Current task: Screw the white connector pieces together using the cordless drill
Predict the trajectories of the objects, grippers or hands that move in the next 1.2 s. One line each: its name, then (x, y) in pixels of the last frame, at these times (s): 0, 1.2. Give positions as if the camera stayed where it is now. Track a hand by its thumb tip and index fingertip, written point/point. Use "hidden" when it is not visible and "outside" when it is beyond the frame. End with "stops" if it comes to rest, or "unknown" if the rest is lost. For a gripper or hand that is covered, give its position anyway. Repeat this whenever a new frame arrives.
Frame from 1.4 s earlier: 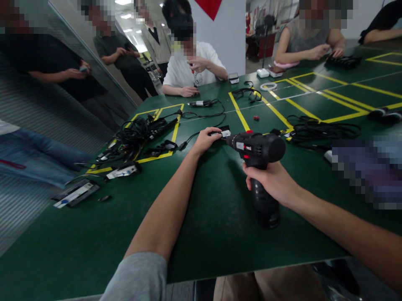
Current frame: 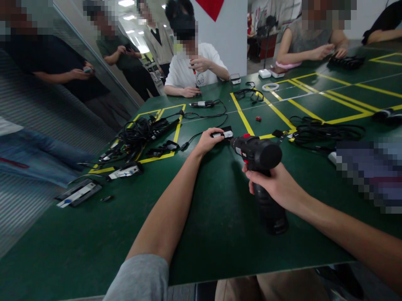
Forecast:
black and red cordless drill: (263, 168) (239, 200)
right hand: (244, 174)/(243, 171) (225, 135)/(230, 114)

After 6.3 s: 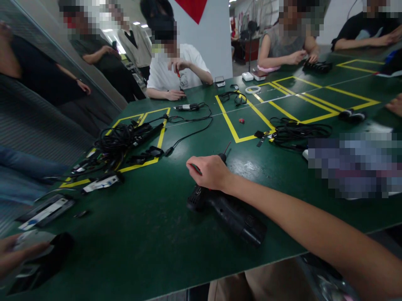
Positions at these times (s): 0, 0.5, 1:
right hand: (189, 167)/(188, 168) (190, 167)/(189, 169) (193, 158)/(183, 157)

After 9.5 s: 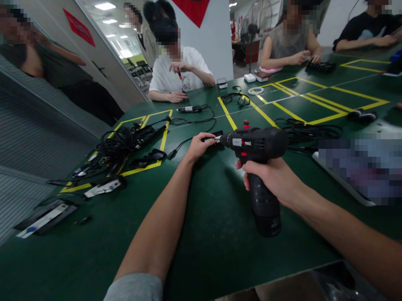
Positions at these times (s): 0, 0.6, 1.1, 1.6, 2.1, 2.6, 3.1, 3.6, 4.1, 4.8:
black and red cordless drill: (259, 161) (256, 166) (254, 170) stops
right hand: (241, 169)/(237, 168) (238, 173)/(234, 173) (233, 178)/(233, 176) stops

